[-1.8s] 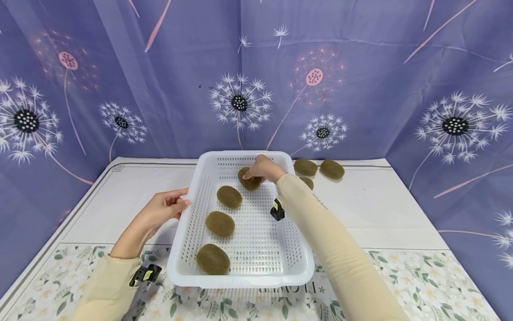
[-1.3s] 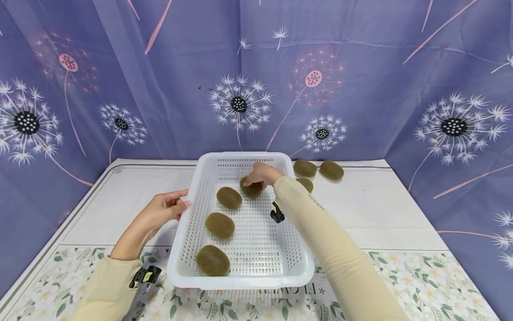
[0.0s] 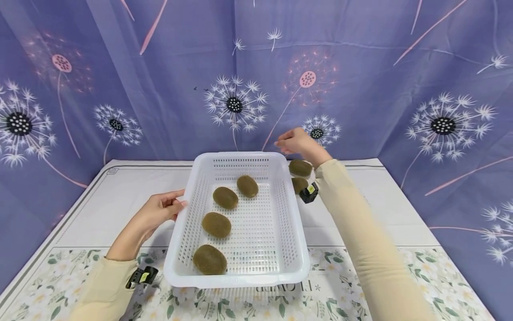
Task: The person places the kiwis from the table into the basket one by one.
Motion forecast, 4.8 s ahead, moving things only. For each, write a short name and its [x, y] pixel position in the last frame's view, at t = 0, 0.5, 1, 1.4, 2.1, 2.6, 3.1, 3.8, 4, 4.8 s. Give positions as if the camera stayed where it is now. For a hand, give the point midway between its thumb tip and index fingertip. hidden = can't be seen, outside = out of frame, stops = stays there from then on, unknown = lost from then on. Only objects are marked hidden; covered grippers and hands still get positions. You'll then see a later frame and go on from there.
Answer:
brown kiwi: [299, 185] [299, 185] [299, 185] [299, 186] [302, 182] [306, 171] [304, 153] [267, 147] [259, 154] [245, 195]
right hand: [279, 143] [305, 164] [307, 181] [299, 183] [307, 179] [313, 170] [311, 152] [273, 146] [264, 154] [247, 192]

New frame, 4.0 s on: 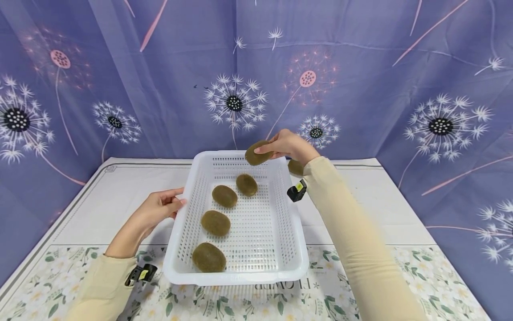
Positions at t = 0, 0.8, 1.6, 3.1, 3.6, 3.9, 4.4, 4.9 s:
brown kiwi: [259, 152] [245, 194] [239, 205] stops
right hand: [264, 153] [246, 191] [241, 201] [262, 160] [303, 145] [320, 147] [334, 159] [329, 164]

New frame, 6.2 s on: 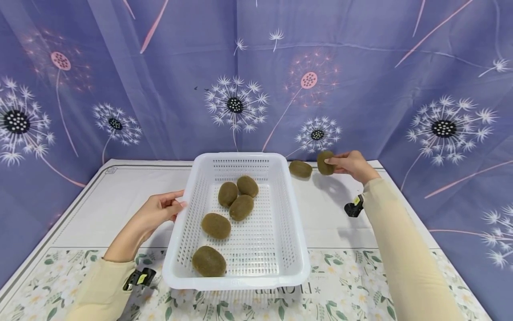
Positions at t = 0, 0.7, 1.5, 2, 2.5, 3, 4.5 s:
brown kiwi: [326, 162] [315, 151] [283, 150] [266, 163] [264, 177] [259, 186] [252, 190]
right hand: [332, 160] [322, 147] [291, 145] [269, 159] [265, 173] [259, 182] [254, 174]

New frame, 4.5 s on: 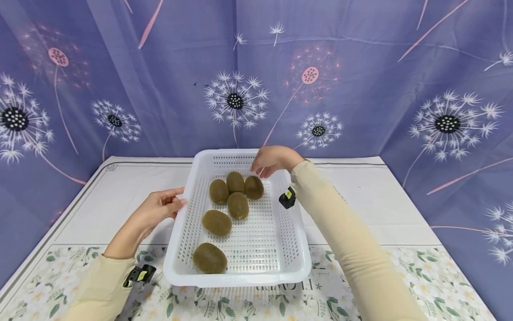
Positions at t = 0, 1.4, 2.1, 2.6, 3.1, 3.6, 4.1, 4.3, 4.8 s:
brown kiwi: [302, 166] [302, 166] [298, 166] [300, 166] [304, 158] [295, 150] [271, 149] [261, 151] [237, 164]
right hand: [254, 172] [313, 157] [302, 166] [304, 166] [311, 156] [303, 146] [278, 146] [269, 147] [244, 161]

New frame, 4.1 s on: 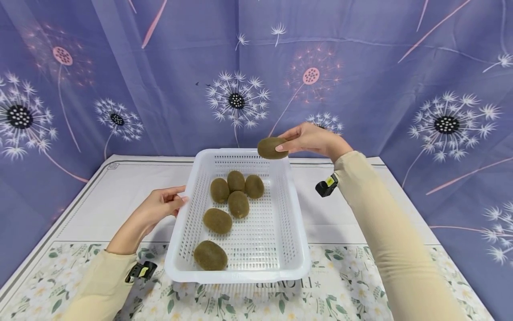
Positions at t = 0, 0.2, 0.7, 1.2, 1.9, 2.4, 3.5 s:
brown kiwi: [273, 148] [262, 150] [239, 163] [230, 193] [238, 216] [243, 225] [250, 232]
right hand: [279, 146] [270, 146] [246, 160] [236, 189] [241, 211] [244, 219] [244, 222]

